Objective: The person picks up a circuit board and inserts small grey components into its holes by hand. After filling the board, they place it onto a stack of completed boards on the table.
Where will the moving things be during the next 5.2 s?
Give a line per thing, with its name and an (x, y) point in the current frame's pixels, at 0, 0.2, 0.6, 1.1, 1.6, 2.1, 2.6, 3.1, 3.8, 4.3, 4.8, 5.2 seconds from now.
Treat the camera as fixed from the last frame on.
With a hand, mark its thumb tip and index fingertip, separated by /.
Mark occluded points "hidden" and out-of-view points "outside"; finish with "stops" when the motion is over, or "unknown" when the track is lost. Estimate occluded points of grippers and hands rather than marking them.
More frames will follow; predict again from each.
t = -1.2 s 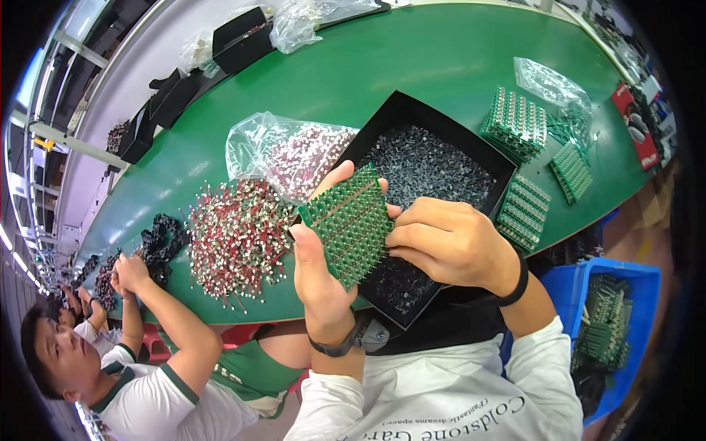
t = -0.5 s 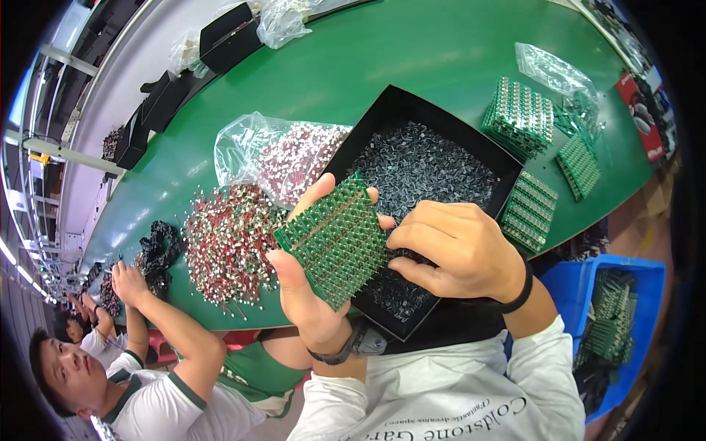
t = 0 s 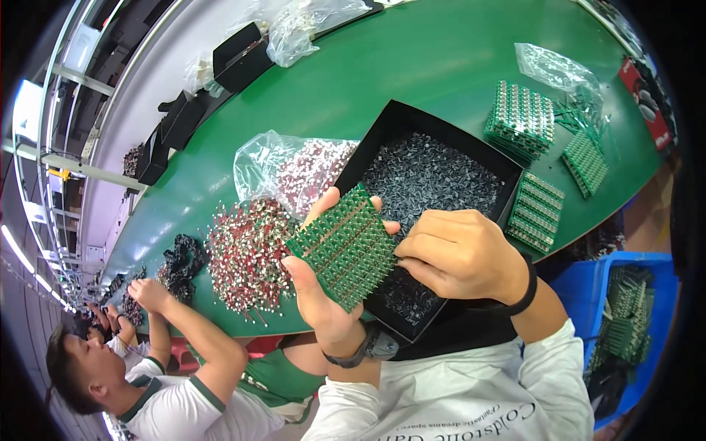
green circuit board: (344, 247) (338, 245) (343, 246) (339, 261) (397, 263) (282, 293) (314, 317) (490, 323) (587, 162) stops
green circuit board: (536, 212) (536, 212) (536, 212) (536, 212) (536, 212) (536, 212) (536, 212) (536, 212) (536, 212) (535, 210) (550, 210) (340, 269)
left hand: (272, 260)/(328, 189) (272, 263)/(321, 190) (282, 268)/(324, 191) (312, 338)/(301, 210) (449, 306)/(354, 228) (223, 342)/(223, 246) (276, 385)/(240, 270) (436, 422)/(401, 275) (453, 323)/(435, 276) (448, 317)/(433, 277) (369, 355)/(329, 259) (268, 313)/(302, 199)
right hand: (409, 261)/(408, 254) (412, 255)/(414, 249) (411, 242)/(412, 237) (413, 242)/(416, 235) (422, 235)/(409, 213) (420, 243)/(416, 227) (423, 255)/(428, 243) (490, 379)/(508, 286) (585, 190)/(598, 155) (528, 247)/(540, 180) (535, 260)/(574, 178) (371, 315)/(361, 246)

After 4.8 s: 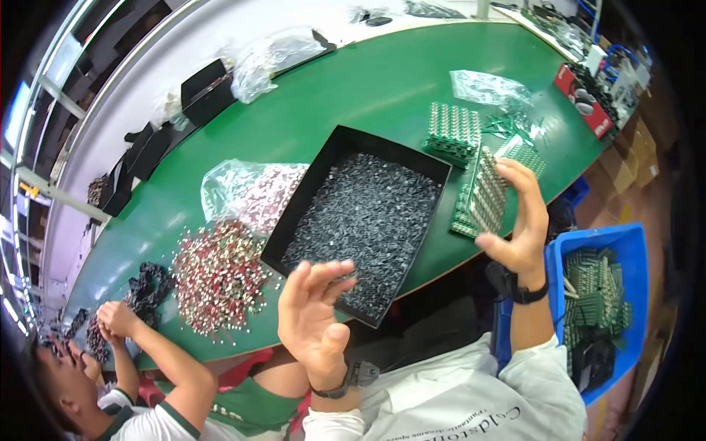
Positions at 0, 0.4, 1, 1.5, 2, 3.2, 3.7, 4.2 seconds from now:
green circuit board: (482, 195) (305, 257) (322, 241) (315, 252) (315, 251) (312, 251) stops
left hand: (338, 329)/(295, 254) (245, 293)/(270, 205) (278, 296)/(321, 208) (258, 291)/(300, 212) (274, 309)/(294, 214) (260, 301)/(293, 212) (255, 300)/(286, 212) (250, 303)/(285, 211)
right hand: (477, 239)/(500, 166) (336, 301)/(321, 238) (329, 289)/(325, 275) (336, 283)/(333, 270) (346, 286)/(342, 273) (339, 294)/(334, 281) (345, 290)/(342, 281) (340, 276)/(336, 257)

